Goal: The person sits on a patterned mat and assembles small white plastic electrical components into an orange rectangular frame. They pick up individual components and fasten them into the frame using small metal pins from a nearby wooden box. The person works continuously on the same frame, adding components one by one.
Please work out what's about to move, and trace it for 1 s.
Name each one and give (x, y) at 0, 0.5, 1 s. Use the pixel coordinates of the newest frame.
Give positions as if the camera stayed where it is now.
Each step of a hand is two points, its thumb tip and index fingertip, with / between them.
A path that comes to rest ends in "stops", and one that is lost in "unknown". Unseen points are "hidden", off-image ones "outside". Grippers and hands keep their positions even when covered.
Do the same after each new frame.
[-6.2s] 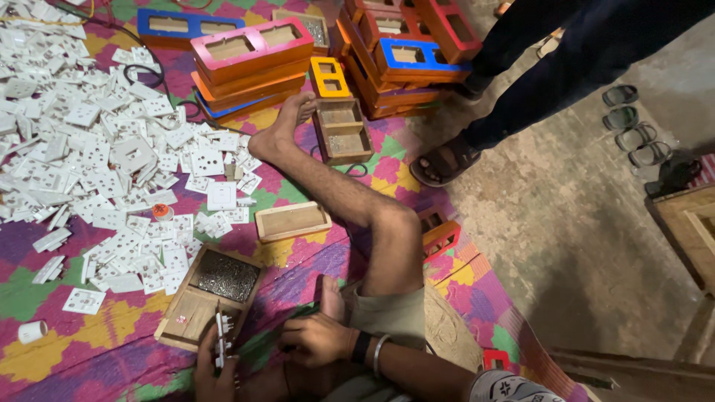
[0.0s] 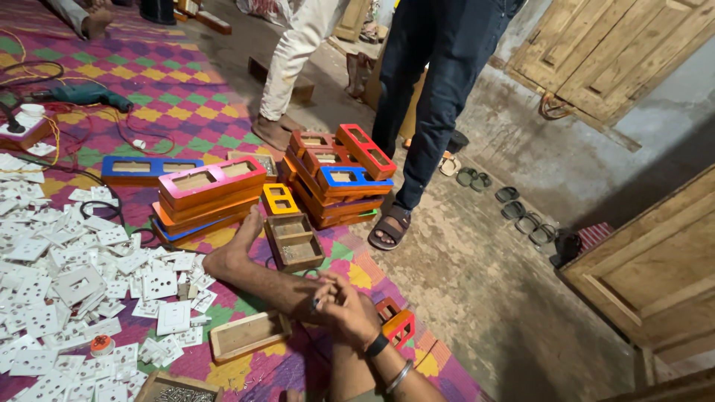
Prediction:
right hand: (320, 306)/(318, 274) (315, 263)/(314, 240) (296, 285)/(293, 265)

